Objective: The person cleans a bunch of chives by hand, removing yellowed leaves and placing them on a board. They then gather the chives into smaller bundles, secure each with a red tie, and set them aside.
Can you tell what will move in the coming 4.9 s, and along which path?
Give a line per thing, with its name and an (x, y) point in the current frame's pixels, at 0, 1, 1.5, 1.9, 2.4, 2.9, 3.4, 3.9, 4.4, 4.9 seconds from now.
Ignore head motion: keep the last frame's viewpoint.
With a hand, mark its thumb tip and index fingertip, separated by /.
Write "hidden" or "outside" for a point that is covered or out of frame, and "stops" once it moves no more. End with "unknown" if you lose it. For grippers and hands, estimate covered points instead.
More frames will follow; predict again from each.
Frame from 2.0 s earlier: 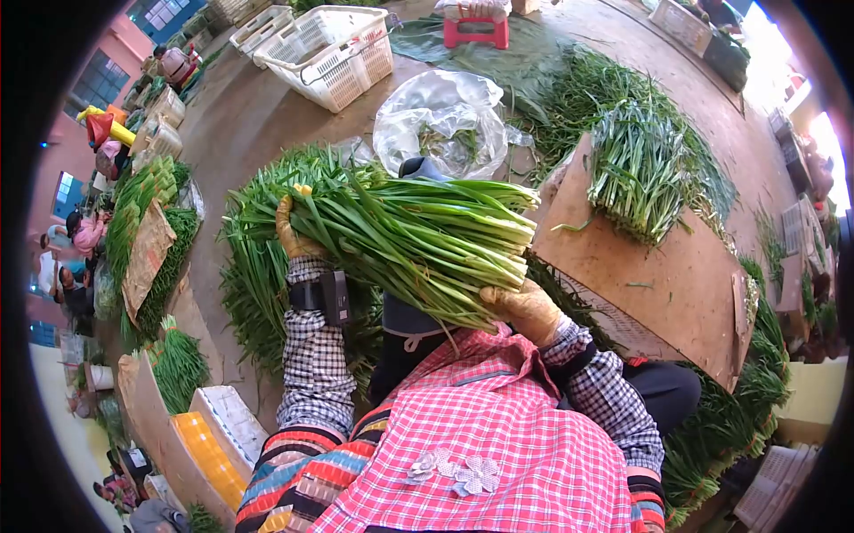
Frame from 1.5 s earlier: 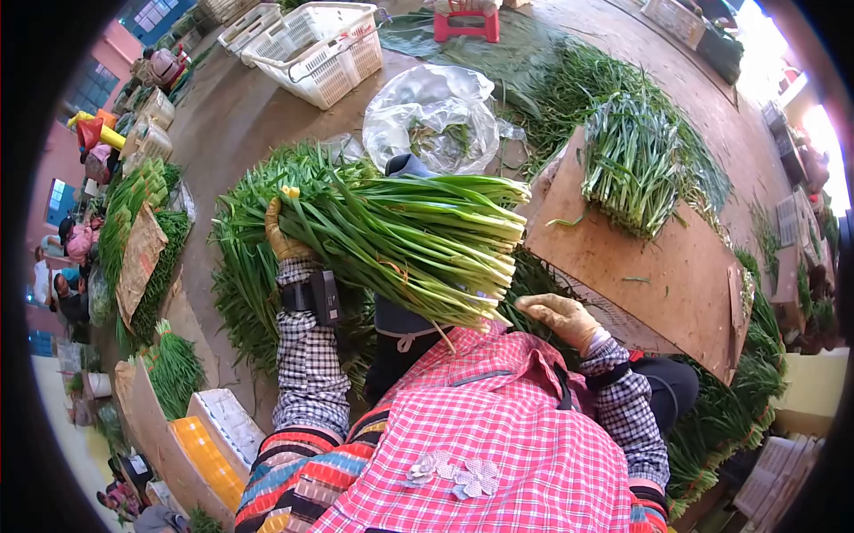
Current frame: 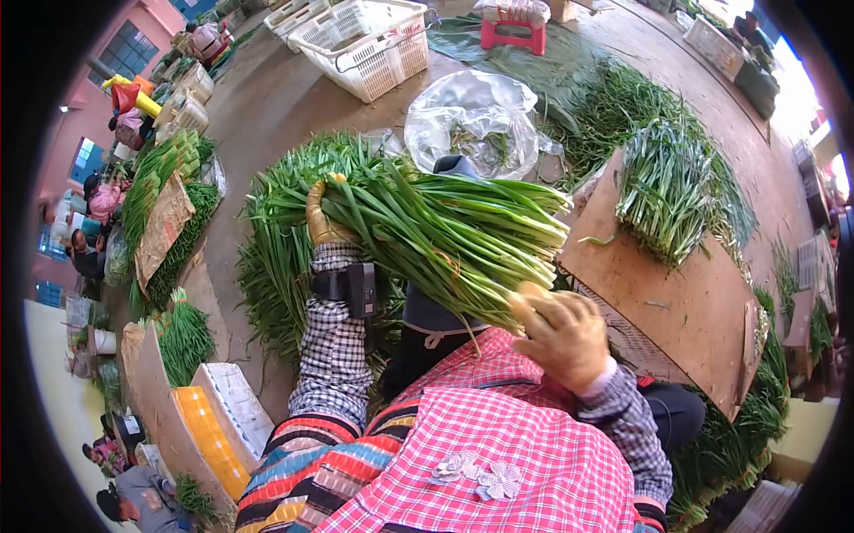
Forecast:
left hand: (319, 182)/(332, 176) (318, 187)/(332, 177) (317, 188)/(335, 176) (319, 190)/(337, 179) (319, 191)/(336, 178) (316, 196)/(336, 179) stops
right hand: (518, 342)/(516, 302) (523, 321)/(527, 291) (549, 263)/(544, 258) (563, 333)/(573, 318) (540, 288)/(532, 284) (557, 312)/(556, 286) (554, 309)/(549, 314) (529, 306)/(527, 292) (564, 335)/(571, 308) (563, 328)/(566, 315)

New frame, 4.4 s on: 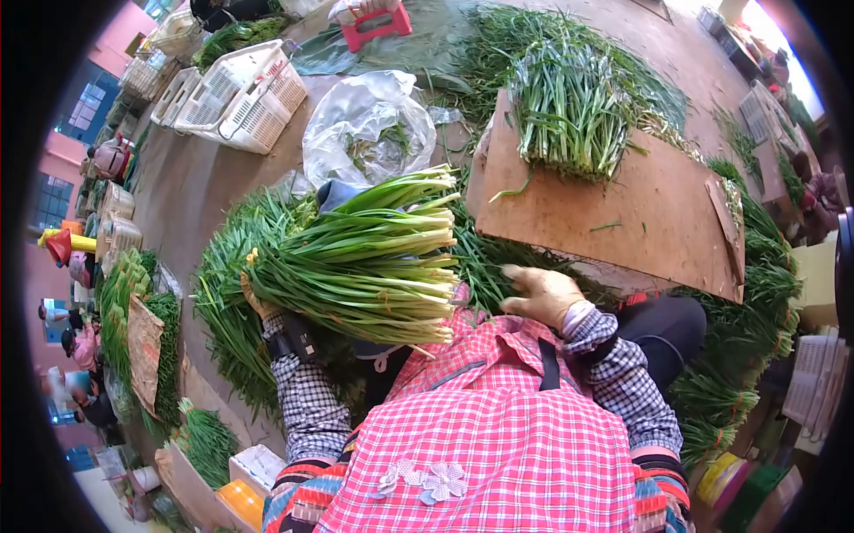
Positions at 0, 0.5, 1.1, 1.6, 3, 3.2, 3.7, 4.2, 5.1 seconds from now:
bunch of green chives: (336, 264) (335, 261) (338, 261) (342, 260) (324, 265) (316, 265) (312, 263) (325, 263) (292, 257)
left hand: (243, 273)/(253, 253) (242, 273)/(253, 256) (244, 273)/(255, 252) (242, 268)/(252, 245) (227, 257)/(235, 245) (220, 256)/(230, 244) (222, 253)/(230, 241) (225, 250)/(234, 240) (211, 242)/(217, 228)
right hand: (509, 302)/(507, 271) (505, 296)/(505, 280) (483, 268)/(477, 260) (440, 262)/(425, 249) (427, 316)/(435, 310) (416, 278)/(426, 271) (372, 314)/(344, 269) (468, 310)/(473, 301) (338, 280)/(302, 272)

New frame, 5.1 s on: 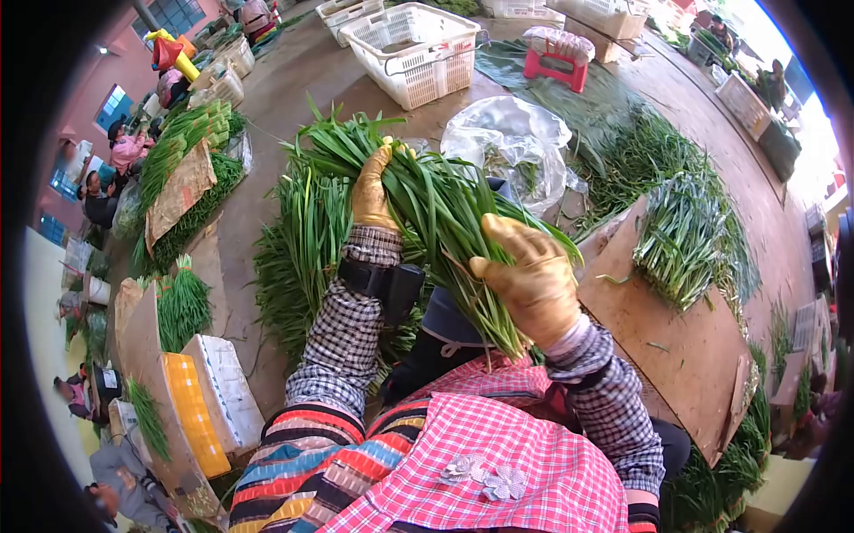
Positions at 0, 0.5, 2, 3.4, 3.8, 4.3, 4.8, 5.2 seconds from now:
bunch of green chives: (443, 216) (451, 215) (454, 233) (461, 241) (459, 232) (458, 229) (459, 240) (463, 241)
right hand: (499, 264)/(486, 239) (497, 292)/(478, 263) (516, 297)/(520, 284) (558, 337)/(553, 326) (518, 293)/(532, 257) (491, 236)/(510, 218) (628, 243)/(607, 235) (664, 315)/(651, 315)

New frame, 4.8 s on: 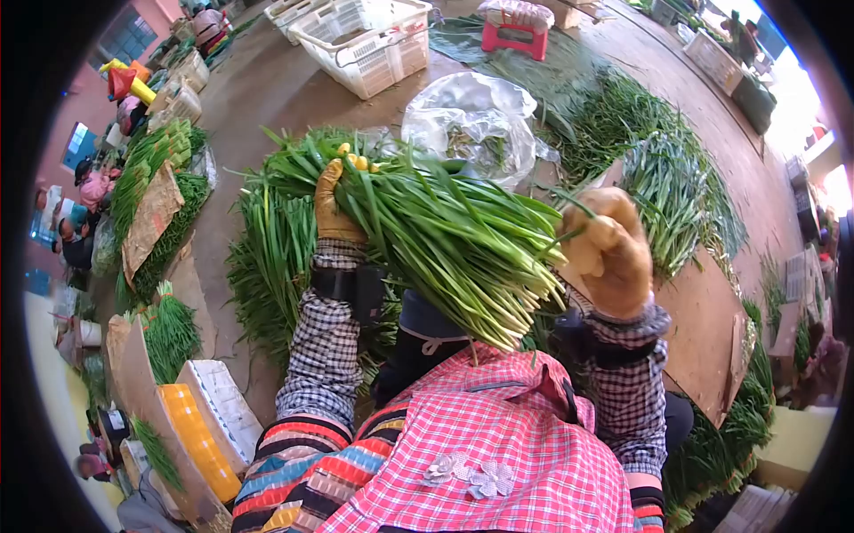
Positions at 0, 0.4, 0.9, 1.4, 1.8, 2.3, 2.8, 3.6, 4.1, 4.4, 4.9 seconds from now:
bunch of green chives: (424, 232) (430, 232) (431, 234) (423, 233) (427, 242) (417, 241) (414, 244) (402, 239) (407, 235) (411, 225) (455, 185)
left hand: (332, 163)/(343, 149) (333, 164)/(347, 149) (333, 167)/(350, 152) (326, 173)/(339, 154) (329, 174)/(346, 150) (309, 178)/(332, 168) (301, 184)/(317, 175) (310, 177)/(335, 143) (311, 172)/(337, 135) (328, 153)/(355, 121) (425, 108)/(441, 88)
right hand: (606, 225)/(581, 216) (653, 296)/(639, 296) (510, 292)/(508, 275) (553, 354)/(557, 352) (573, 272)/(574, 261) (637, 247)/(646, 219) (570, 288)/(567, 288) (456, 203)/(447, 194) (617, 281)/(609, 259) (563, 314)/(574, 273) (500, 294)/(551, 175)

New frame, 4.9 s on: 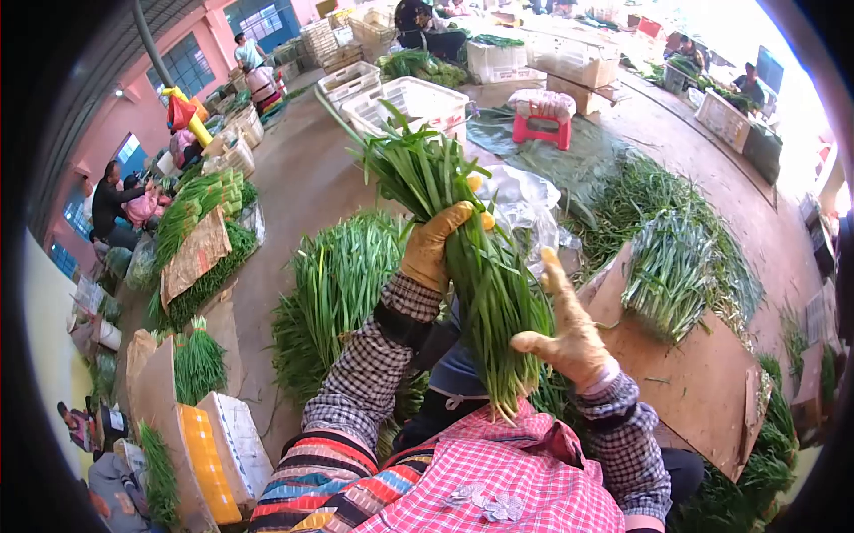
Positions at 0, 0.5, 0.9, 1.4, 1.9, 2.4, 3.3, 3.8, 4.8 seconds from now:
bunch of green chives: (480, 264) (589, 237) (587, 284) (473, 249) (448, 269) (447, 281) (452, 287) stops
left hand: (461, 207)/(473, 191) (620, 235)/(617, 190) (611, 277)/(646, 216) (444, 179)/(453, 182) (391, 206)/(392, 196) (375, 220)/(378, 217) (374, 230)/(380, 228) (372, 232)/(378, 229) (369, 240)/(379, 238)
right hand: (510, 345)/(551, 256) (563, 269)/(571, 237) (596, 309)/(565, 266) (639, 279)/(625, 266) (540, 324)/(557, 301) (574, 405)/(576, 409) (560, 367)/(562, 350) (552, 354)/(546, 360) (543, 356)/(540, 345)

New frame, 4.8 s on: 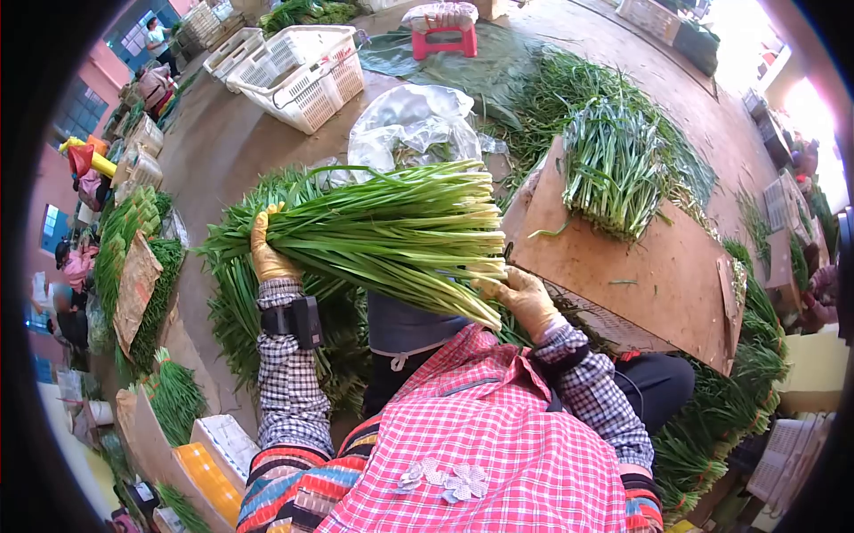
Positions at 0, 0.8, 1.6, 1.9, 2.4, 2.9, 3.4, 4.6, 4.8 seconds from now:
bunch of green chives: (366, 235) (365, 234) (349, 241) (345, 232) (341, 233) (358, 241) stops
left hand: (258, 214)/(269, 207) (260, 211)/(268, 204) (259, 208)/(264, 196) (257, 208)/(261, 191) (258, 204)/(262, 187) (261, 206)/(264, 193) (260, 207)/(266, 192) (263, 211)/(270, 197) (263, 211)/(270, 197)
right hand: (484, 287)/(479, 273) (489, 281)/(485, 270) (446, 237)/(464, 214) (398, 239)/(420, 188) (406, 238)/(417, 233) (545, 332)/(553, 324) (491, 231)/(497, 220) (537, 289)/(544, 286) (547, 302)/(558, 299)

